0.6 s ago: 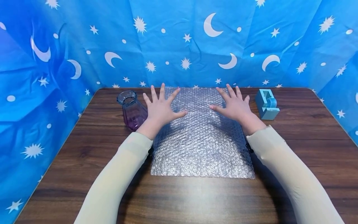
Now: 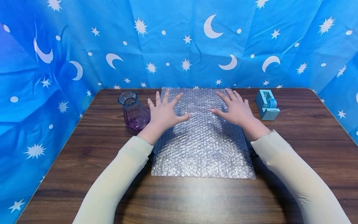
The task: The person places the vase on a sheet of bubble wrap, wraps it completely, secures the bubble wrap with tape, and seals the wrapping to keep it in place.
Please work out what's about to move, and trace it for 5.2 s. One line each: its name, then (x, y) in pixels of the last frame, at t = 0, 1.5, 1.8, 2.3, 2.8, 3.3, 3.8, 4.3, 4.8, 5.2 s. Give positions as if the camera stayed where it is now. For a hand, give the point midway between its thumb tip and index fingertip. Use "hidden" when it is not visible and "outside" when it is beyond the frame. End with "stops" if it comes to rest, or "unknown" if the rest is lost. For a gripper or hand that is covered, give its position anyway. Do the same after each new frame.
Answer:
right hand: (207, 101) (203, 111) (202, 113) stops

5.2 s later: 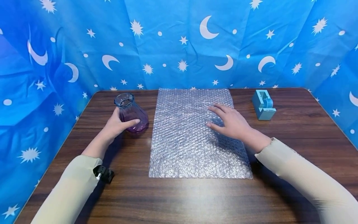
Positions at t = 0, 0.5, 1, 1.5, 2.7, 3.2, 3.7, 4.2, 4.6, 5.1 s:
purple and blue glass vase: (131, 114) (131, 115) (132, 115) (132, 116) (147, 106) (165, 104) (176, 107) (181, 111) (187, 114) (189, 114)
left hand: (125, 110) (126, 113) (127, 114) (127, 114) (140, 109) (154, 107) (163, 109) (169, 112) (174, 115) (176, 114)

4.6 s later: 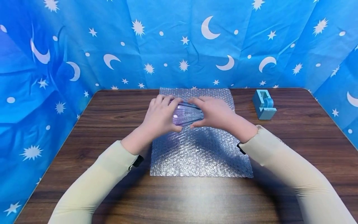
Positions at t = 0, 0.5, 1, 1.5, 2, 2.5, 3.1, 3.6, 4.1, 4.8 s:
purple and blue glass vase: (188, 113) (190, 113) (189, 115) (191, 127) (196, 143) (198, 146) (197, 146) (198, 146) (198, 146) (197, 144)
left hand: (175, 114) (177, 113) (177, 116) (179, 128) (184, 142) (186, 146) (179, 148) (173, 162) (179, 166) (185, 151)
right hand: (181, 114) (183, 115) (188, 116) (190, 127) (195, 141) (196, 145) (197, 146) (198, 145) (198, 145) (196, 143)

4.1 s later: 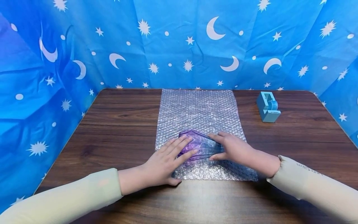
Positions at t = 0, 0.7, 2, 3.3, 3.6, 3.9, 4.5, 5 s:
purple and blue glass vase: (200, 146) (199, 144) (198, 138) (197, 132) (198, 132) (198, 131) (199, 132) (199, 134)
clear bubble wrap sheet: (202, 131) (201, 128) (202, 122) (202, 119) (202, 119) (202, 119) (201, 119) (199, 121)
left hand: (181, 166) (187, 151) (184, 134) (183, 128) (179, 139) (182, 140) (187, 137) (185, 137)
right hand: (200, 146) (198, 143) (199, 145) (185, 131) (185, 127) (186, 125) (187, 126) (184, 126)

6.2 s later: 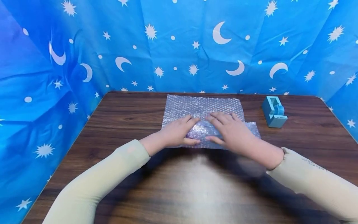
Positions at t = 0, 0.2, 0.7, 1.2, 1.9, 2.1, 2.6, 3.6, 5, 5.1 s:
left hand: (192, 129) (192, 128) (193, 126) (192, 122) (192, 122) (191, 120) (192, 120) (190, 128) stops
right hand: (198, 126) (195, 135) (192, 133) (192, 130) (192, 130) (191, 130) (190, 129) (194, 128) (192, 132) (191, 131)

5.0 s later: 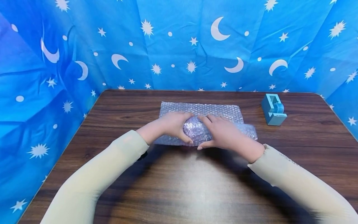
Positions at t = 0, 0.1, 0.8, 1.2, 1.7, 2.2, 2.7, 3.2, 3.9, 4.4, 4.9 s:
purple and blue glass vase: (199, 131) (199, 131) (196, 127) (196, 126) (196, 126) (196, 125) (197, 126) (195, 134) (195, 130) (194, 127) (195, 125)
clear bubble wrap sheet: (202, 125) (202, 125) (201, 124) (201, 123) (200, 123) (200, 123) (200, 123) (198, 132) (199, 128) stops
left hand: (185, 127) (186, 128) (183, 124) (181, 123) (184, 130) (183, 130) (184, 128) (183, 135) (183, 129) (183, 125) (184, 123)
right hand: (190, 131) (189, 130) (185, 126) (184, 125) (184, 123) (184, 122) (185, 122) (184, 130) (187, 123) (187, 121) (190, 127)

